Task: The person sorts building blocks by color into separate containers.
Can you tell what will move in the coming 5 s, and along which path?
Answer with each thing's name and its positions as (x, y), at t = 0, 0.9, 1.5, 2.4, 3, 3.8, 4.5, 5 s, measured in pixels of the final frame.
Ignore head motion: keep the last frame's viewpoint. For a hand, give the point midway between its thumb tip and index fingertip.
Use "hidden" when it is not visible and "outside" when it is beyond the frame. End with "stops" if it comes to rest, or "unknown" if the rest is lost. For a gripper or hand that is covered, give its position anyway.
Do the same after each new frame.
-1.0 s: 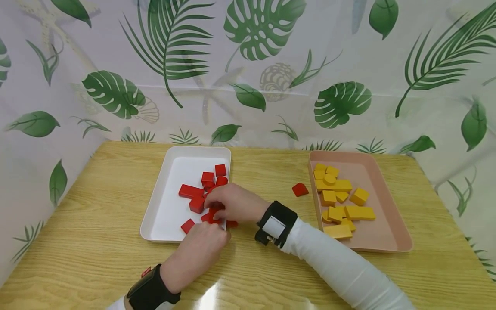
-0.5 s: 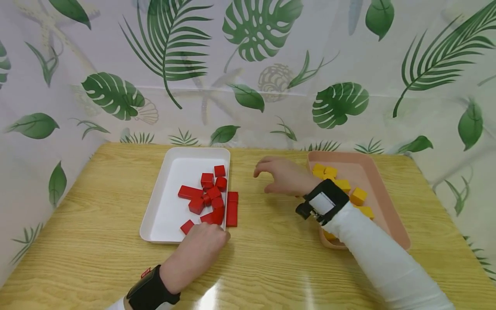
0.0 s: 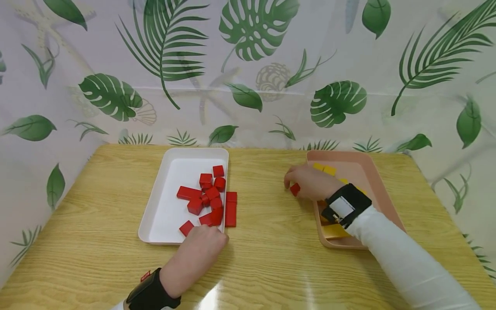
red pentagon block: (295, 189) (276, 183) (239, 197) (178, 220) stops
small red block: (232, 197) (232, 197) (232, 197) (232, 197) (231, 197) (230, 196) (237, 194) (224, 176)
right hand: (296, 187) (277, 185) (209, 210) (197, 214) (205, 195) (239, 193) (244, 195) (228, 179)

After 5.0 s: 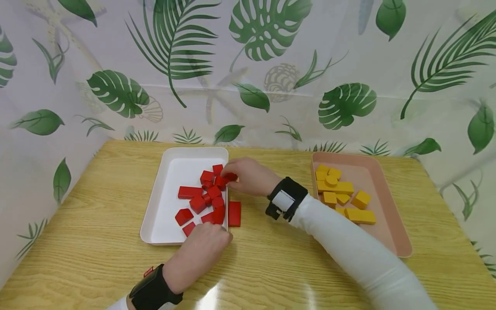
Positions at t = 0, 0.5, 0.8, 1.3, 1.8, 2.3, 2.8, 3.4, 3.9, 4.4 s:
small red block: (230, 177) (191, 171) (189, 174) (194, 177) stops
red rectangular block: (235, 214) (235, 214) (235, 214) (235, 214) (235, 214) (234, 213) (235, 209) (224, 191) (179, 203) (169, 208)
right hand: (233, 179) (200, 174) (199, 178) (204, 179) (230, 186) (238, 203) (240, 205) (230, 189) (189, 200) (180, 208)

